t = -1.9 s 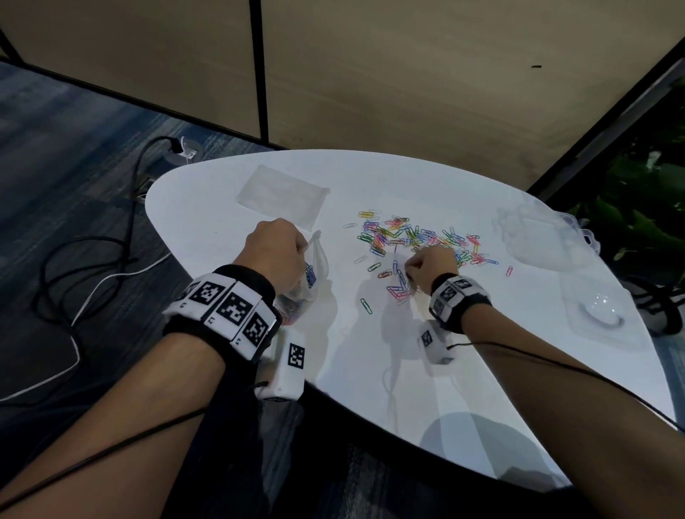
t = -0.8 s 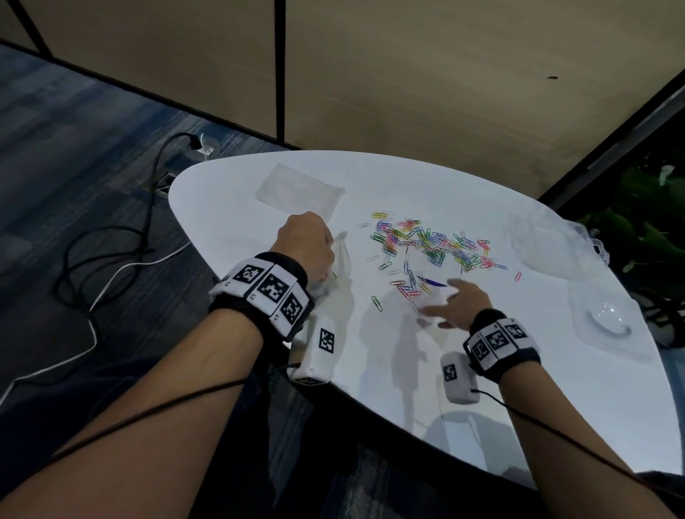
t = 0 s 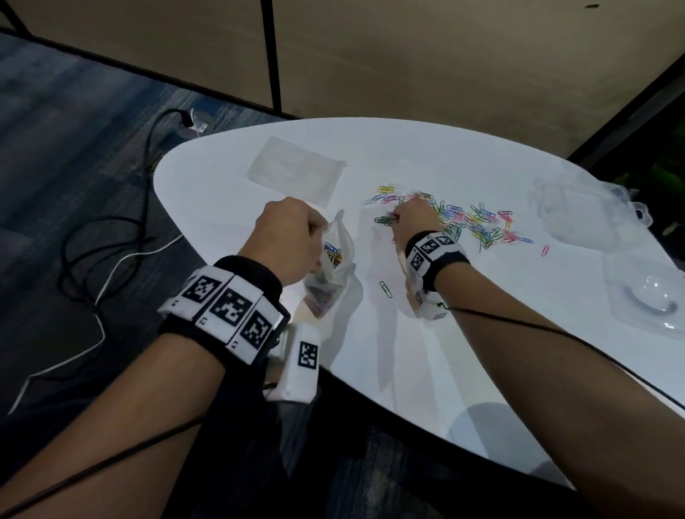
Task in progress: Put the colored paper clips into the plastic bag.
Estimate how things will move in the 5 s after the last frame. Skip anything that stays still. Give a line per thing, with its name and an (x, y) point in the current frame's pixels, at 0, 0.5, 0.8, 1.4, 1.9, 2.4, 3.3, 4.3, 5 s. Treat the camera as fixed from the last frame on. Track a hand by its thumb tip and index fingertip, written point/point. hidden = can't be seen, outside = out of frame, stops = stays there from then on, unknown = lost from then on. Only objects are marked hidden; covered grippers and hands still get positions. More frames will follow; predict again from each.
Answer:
clear zip bag for paper clips: (330, 268) (330, 268) (333, 266) (326, 276) (336, 263) (331, 267) (351, 267) (391, 259) (395, 251)
pile of colored paper clips: (455, 220) (421, 216) (457, 218) (450, 223) (450, 223) (452, 219) (436, 215) (456, 220) (447, 221)
left hand: (313, 227)/(325, 241) (311, 233)/(329, 242) (317, 233)/(333, 244) (322, 231)/(339, 241) (315, 233)/(330, 239) (319, 231)/(329, 238) (327, 236)/(345, 249) (381, 212)/(391, 215) (396, 202)/(401, 209)
right hand: (401, 218)/(397, 214) (437, 215)/(440, 217) (398, 208)/(390, 206) (338, 239)/(331, 253) (390, 292)/(399, 276) (390, 230)/(387, 214) (415, 216)/(411, 209) (505, 243)/(526, 235) (507, 231)/(498, 229)

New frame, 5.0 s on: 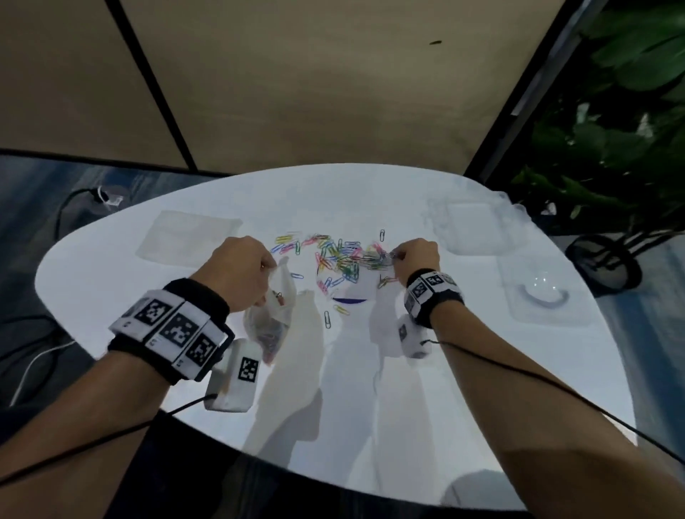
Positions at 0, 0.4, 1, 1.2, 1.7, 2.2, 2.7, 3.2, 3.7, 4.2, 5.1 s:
clear zip bag for paper clips: (272, 312) (272, 308) (241, 308) (212, 306) (211, 299) (237, 296) (251, 301) (238, 299) (237, 296) (244, 298) (244, 307)
pile of colored paper clips: (342, 260) (324, 261) (345, 260) (345, 260) (338, 255) (351, 258) (339, 255) (342, 268) (340, 273) (332, 273) (334, 267)
left hand: (261, 267)/(272, 269) (254, 273)/(271, 285) (210, 276)/(231, 278) (184, 271)/(201, 269) (193, 256)/(211, 256) (225, 261)/(243, 262) (239, 258)/(241, 267) (222, 256)/(239, 263) (214, 258)/(231, 270) (243, 256)/(251, 271) (240, 261)/(254, 275)
right hand: (398, 260)/(392, 258) (342, 259)/(339, 255) (271, 264)/(255, 263) (295, 239)/(287, 229) (282, 281)/(269, 258) (324, 278)/(322, 282) (267, 265)/(269, 270) (370, 236)/(374, 227) (372, 264)/(363, 252) (365, 255)/(366, 250) (266, 276)/(251, 278)

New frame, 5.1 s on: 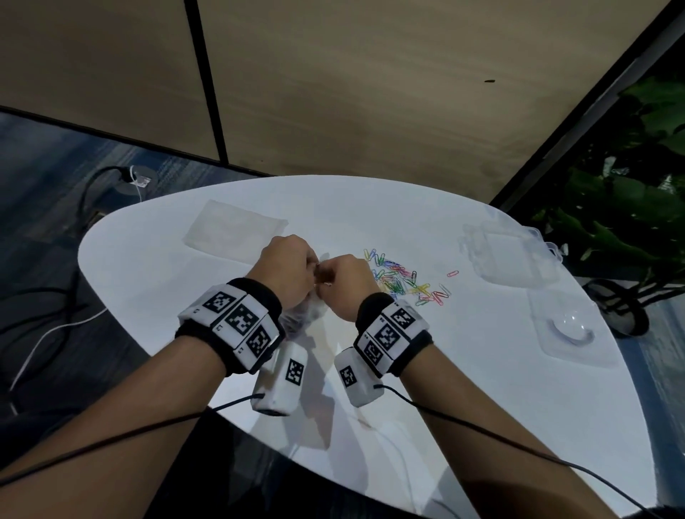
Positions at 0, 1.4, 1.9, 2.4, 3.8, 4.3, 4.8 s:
clear zip bag for paper clips: (306, 308) (295, 304) (299, 299) (292, 308) (304, 297) (297, 303) (293, 304)
pile of colored paper clips: (401, 280) (376, 289) (367, 273) (367, 273) (368, 289) (366, 264) (366, 264)
left hand: (308, 263)/(319, 278) (287, 269)/(296, 279) (288, 267)/(297, 283) (291, 265)/(302, 280) (294, 272)/(300, 272) (288, 267)/(288, 277) (287, 264)/(300, 279)
right hand: (327, 281)/(310, 280) (404, 290)/(407, 288) (329, 269)/(325, 262) (310, 279)/(296, 285) (385, 301)/(378, 300) (317, 273)/(314, 271) (313, 277)/(299, 273)

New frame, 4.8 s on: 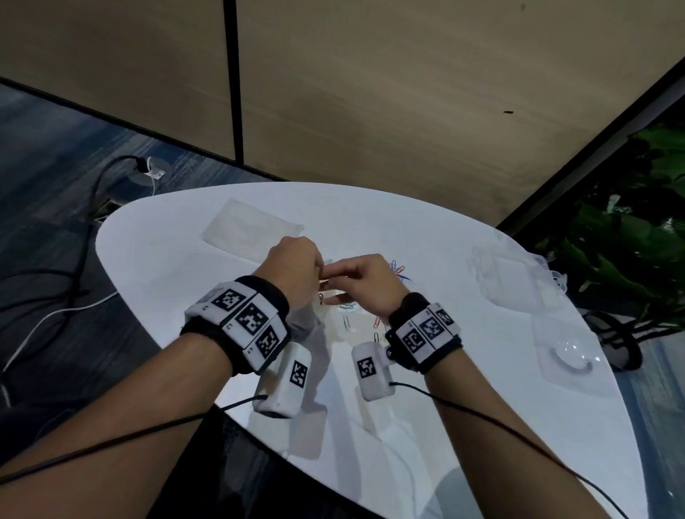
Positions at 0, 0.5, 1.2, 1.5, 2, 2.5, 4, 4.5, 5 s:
pile of colored paper clips: (393, 276) (374, 303) (371, 308) (353, 309) (365, 309) (365, 309) (365, 309) (400, 339) (384, 352)
left hand: (310, 269)/(321, 285) (295, 268)/(306, 281) (299, 269)/(311, 277) (300, 269)/(311, 283) (293, 268)/(296, 282) (292, 273)/(299, 279) (301, 272)/(298, 283) (304, 272)/(310, 275) (307, 271)/(313, 272)
right hand: (333, 284)/(319, 278) (382, 276)/(390, 259) (376, 293)/(373, 290) (334, 274)/(329, 272) (355, 260)/(335, 256) (342, 328)/(338, 297) (391, 282)/(378, 277) (354, 362)/(344, 330) (407, 353)/(402, 337)

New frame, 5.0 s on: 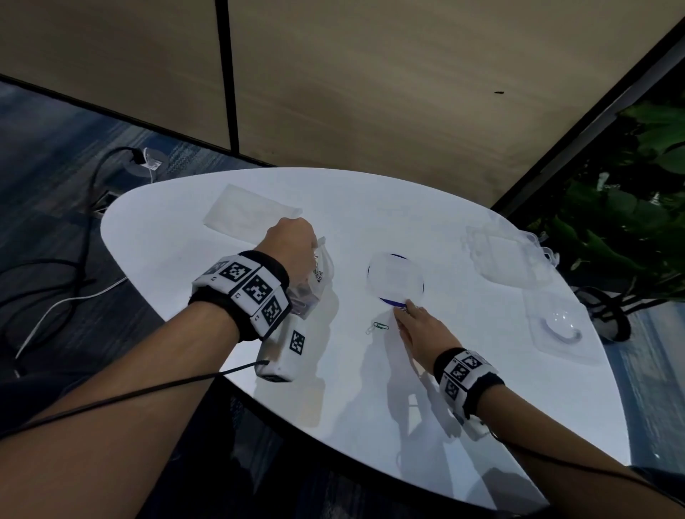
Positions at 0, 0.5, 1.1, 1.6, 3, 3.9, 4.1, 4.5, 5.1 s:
clear zip bag for paper clips: (314, 280) (334, 283) (339, 299) (341, 289) (340, 303) (344, 296) (343, 296) (344, 297) (352, 310)
left hand: (307, 248)/(312, 249) (326, 258)/(330, 258) (334, 262)/(337, 280) (326, 259)/(325, 268) (335, 270)/(331, 279) (331, 263)/(330, 273) (330, 263)/(328, 276) (333, 266)/(332, 273) (347, 271)/(355, 276)
right hand: (404, 326)/(399, 312) (401, 313)/(399, 313) (345, 281)/(333, 270) (385, 337)/(376, 306) (348, 291)/(344, 283) (391, 340)/(392, 351) (375, 344)/(394, 358) (380, 358)/(385, 358) (358, 287)/(362, 286)

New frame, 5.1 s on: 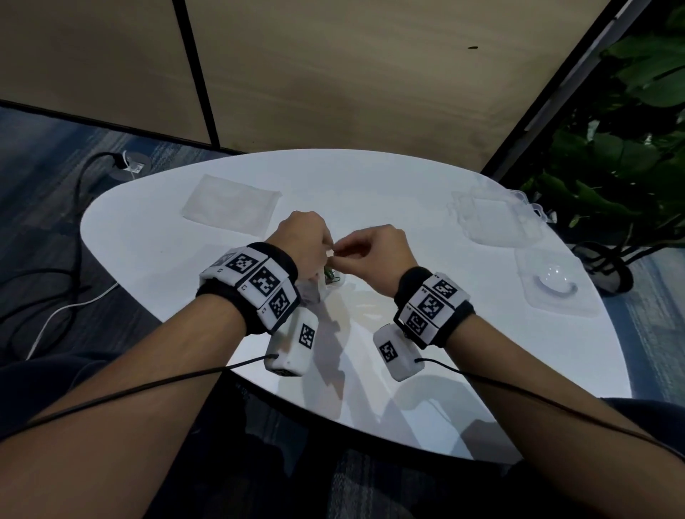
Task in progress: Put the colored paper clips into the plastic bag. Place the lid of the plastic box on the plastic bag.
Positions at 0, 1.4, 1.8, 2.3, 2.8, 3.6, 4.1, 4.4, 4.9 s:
clear zip bag for paper clips: (321, 278) (370, 290) (393, 269) stops
pile of colored paper clips: hidden (366, 299) (378, 288) stops
empty flat plastic bag: (231, 205) (231, 205) (231, 205) (322, 219) (479, 254) (446, 293) hidden hidden hidden
clear plastic box: (497, 218) (497, 218) (497, 218) (476, 235) (439, 298) stops
clear plastic lid with dome: (555, 279) (555, 279) (555, 279) (555, 279) (555, 280) (547, 237) (448, 286) (441, 281) (445, 289)
left hand: (321, 245)/(331, 250) (351, 245)/(340, 248) (289, 232)/(284, 227) (308, 221)/(318, 219) (460, 253)/(471, 250) (432, 275)/(441, 258) (415, 273)/(403, 257) (421, 278)/(403, 262) (428, 287)/(411, 266)
right hand: (332, 259)/(337, 258) (399, 265)/(393, 271) (484, 245)/(490, 234) (468, 265)/(459, 264) (557, 284)/(567, 276) (603, 254)/(607, 243) (493, 302)/(497, 283) (486, 294)/(488, 283) (497, 297)/(490, 287)

